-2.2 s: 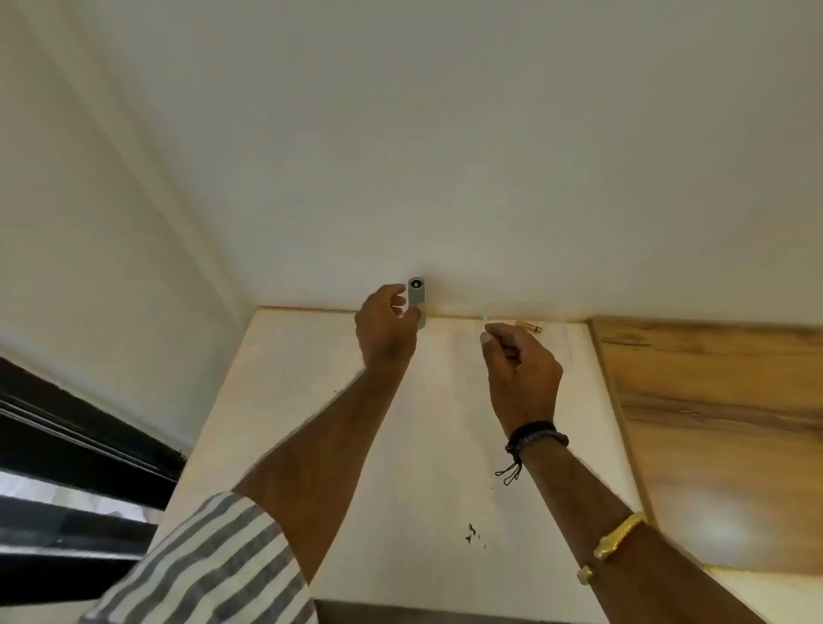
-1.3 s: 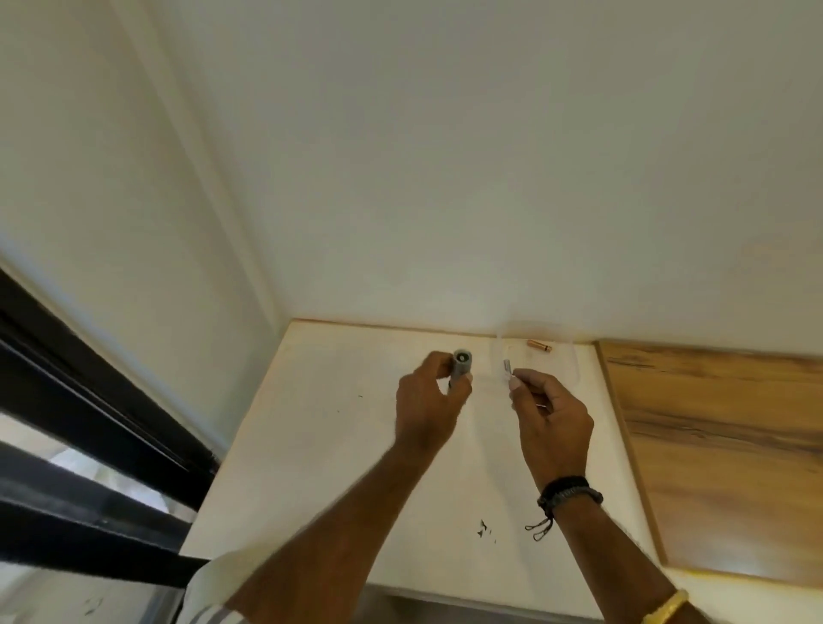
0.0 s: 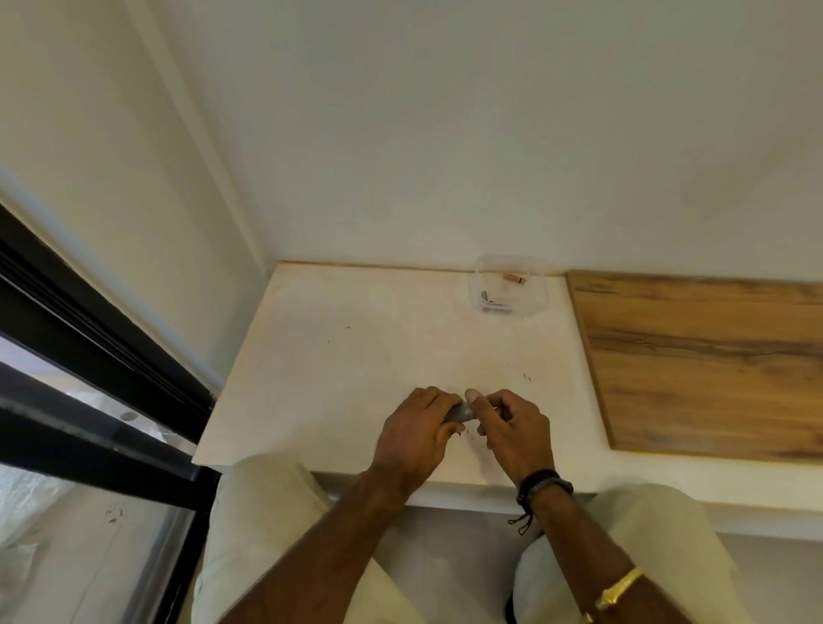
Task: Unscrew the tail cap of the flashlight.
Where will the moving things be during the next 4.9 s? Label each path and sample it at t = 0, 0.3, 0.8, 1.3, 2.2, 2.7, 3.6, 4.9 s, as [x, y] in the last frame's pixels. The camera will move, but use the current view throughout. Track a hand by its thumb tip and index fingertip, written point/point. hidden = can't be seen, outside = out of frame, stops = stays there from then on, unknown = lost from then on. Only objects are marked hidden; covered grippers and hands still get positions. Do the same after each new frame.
right hand: [472, 391]/[476, 409] [476, 392]/[479, 410] [474, 397]/[478, 406] [477, 399]/[479, 399] [470, 413]/[476, 388] [473, 417]/[471, 392] [479, 414]/[479, 405] [480, 418]/[478, 404]

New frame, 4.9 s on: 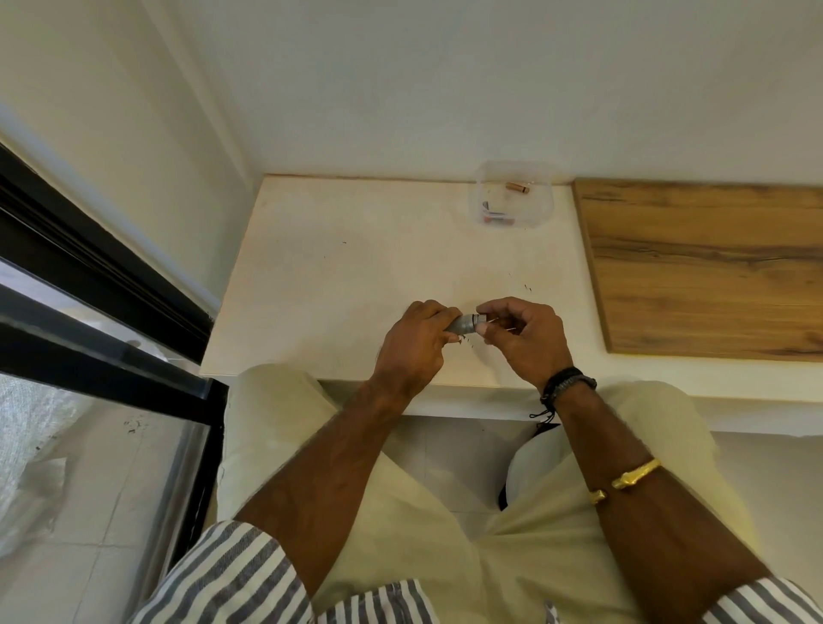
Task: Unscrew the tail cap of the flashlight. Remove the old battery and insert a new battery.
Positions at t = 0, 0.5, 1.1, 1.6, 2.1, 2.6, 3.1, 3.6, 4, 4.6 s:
silver flashlight body: [455, 325] [453, 316] [469, 315] [470, 314] [444, 300] [420, 292] stops
flashlight tail cap: [480, 322] [526, 302] [522, 305] [525, 312] stops
black battery holder: hidden hidden hidden hidden [495, 317] [494, 307] [490, 304] [469, 322] [463, 333] [464, 334]
left hand: [449, 330]/[456, 312] [449, 324]/[450, 307] [446, 331]/[466, 306] [445, 312]/[466, 297] [430, 307]/[443, 288] [420, 300]/[416, 277] [417, 294]/[401, 259] [457, 323]/[457, 302] [458, 333]/[464, 317] [460, 334]/[464, 317]
right hand: [481, 324]/[480, 311] [520, 306]/[529, 293] [517, 301]/[523, 291] [489, 313]/[474, 312] [501, 311]/[494, 308] [500, 315]/[496, 302] [500, 314]/[494, 301] [480, 328]/[473, 317] [472, 333]/[470, 328] [475, 330]/[475, 331]

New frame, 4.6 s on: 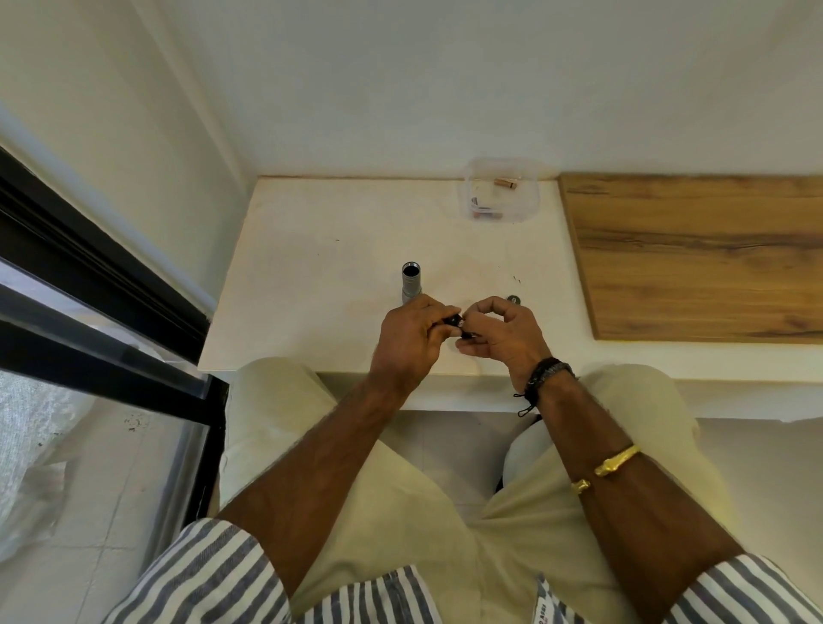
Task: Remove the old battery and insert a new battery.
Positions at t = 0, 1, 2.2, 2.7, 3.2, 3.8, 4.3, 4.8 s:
copper battery: [464, 327] [492, 302] hidden [521, 298] stops
copper battery: hidden hidden [454, 324] [463, 331] [467, 332] [465, 327] [499, 297] [528, 292]
right hand: [464, 318]/[464, 320] [491, 314]/[494, 298] [508, 299]/[507, 289] [461, 323]/[460, 323] [467, 334]/[463, 324] [467, 309]/[466, 312] [510, 292]/[510, 283] [534, 293]/[536, 289]

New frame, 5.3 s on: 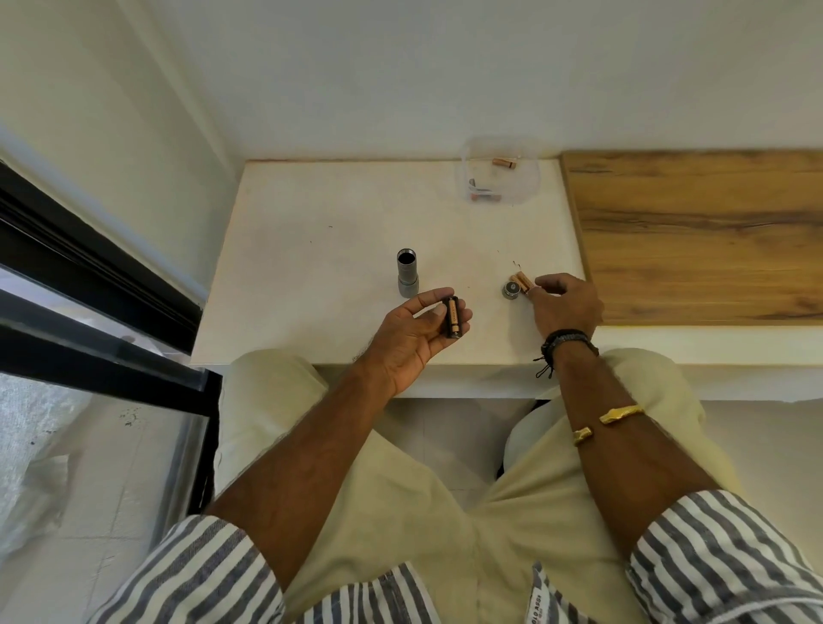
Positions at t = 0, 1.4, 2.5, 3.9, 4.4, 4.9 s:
black battery holder: [451, 316] [446, 335] [448, 314] [452, 306] stops
copper battery: [454, 315] [451, 327] [534, 274] [535, 281] stops
gray battery with orange end: [473, 185] [473, 185] [473, 185] hidden hidden [474, 239]
left hand: [444, 311]/[453, 297] [444, 317]/[446, 312] [438, 307]/[444, 297] [438, 298]/[446, 289] stops
right hand: [530, 285]/[534, 281] [454, 334]/[439, 322] [543, 282]/[541, 270] [477, 183]/[477, 173] [477, 156]/[474, 143] [479, 252]/[493, 256]

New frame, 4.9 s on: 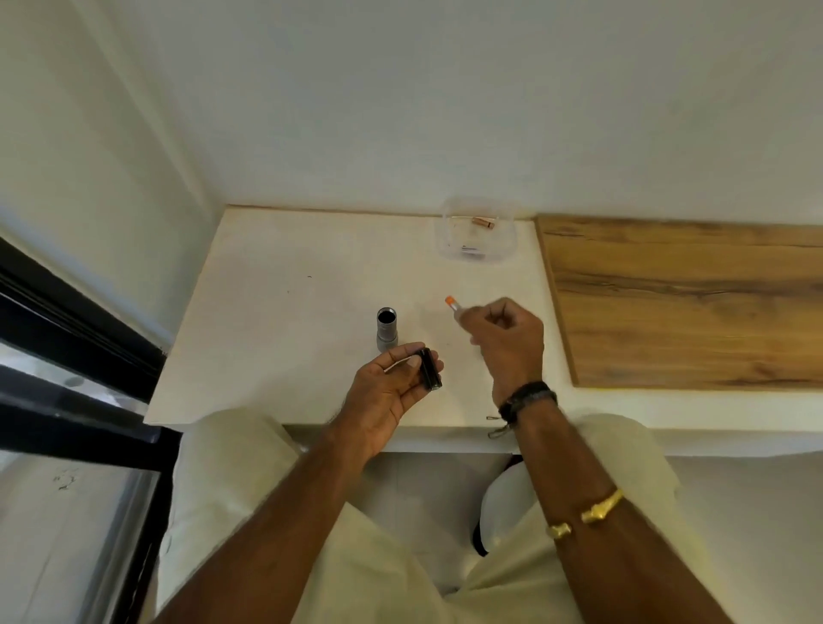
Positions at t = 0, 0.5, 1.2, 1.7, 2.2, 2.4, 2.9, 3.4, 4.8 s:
black battery holder: [430, 368] [428, 377] [420, 373] [422, 370] [425, 368] [421, 363] [419, 363] [418, 355] [430, 377]
gray battery with orange end: [454, 306] [451, 351] [426, 375] [424, 370] [422, 370] [419, 364] [415, 365] [416, 357] hidden
gray battery with orange end: [473, 252] [473, 252] [473, 252] [473, 252] [473, 252] [473, 252] [471, 232] [469, 213] [442, 370]
right hand: [458, 316]/[473, 322] [451, 360]/[455, 337] [432, 377]/[427, 365] [428, 388]/[429, 374] [474, 288]/[476, 285] [480, 244]/[480, 239] [477, 231]/[474, 232] [472, 221]/[465, 214] [447, 365]/[459, 358]

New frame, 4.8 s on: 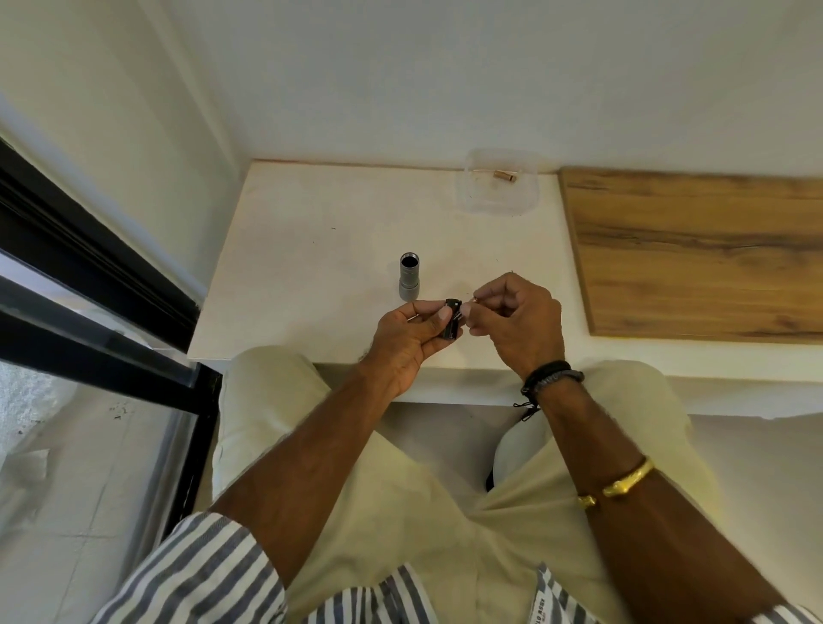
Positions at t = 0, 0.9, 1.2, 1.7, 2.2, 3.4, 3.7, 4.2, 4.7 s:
black battery holder: [451, 319] [456, 315] [443, 315] [439, 309] [439, 300] [453, 315] [449, 316] [445, 302] [460, 302]
copper battery with dark band: [505, 176] [505, 176] [505, 176] [505, 176] hidden [460, 313] [454, 321] [449, 302] hidden
left hand: [445, 313]/[448, 307] [449, 310]/[456, 307] [444, 307]/[450, 307] [432, 298]/[443, 300] [430, 297]/[443, 295] [449, 312]/[456, 306] [448, 313]/[452, 306] [441, 304]/[447, 290] [413, 287]/[422, 293]
right hand: [469, 305]/[480, 298] [465, 306]/[470, 295] [488, 269]/[492, 261] [517, 168]/[511, 162] [510, 175]/[513, 168] [468, 296]/[475, 293] [460, 309]/[458, 300] [445, 311]/[454, 282] [466, 299]/[469, 280]

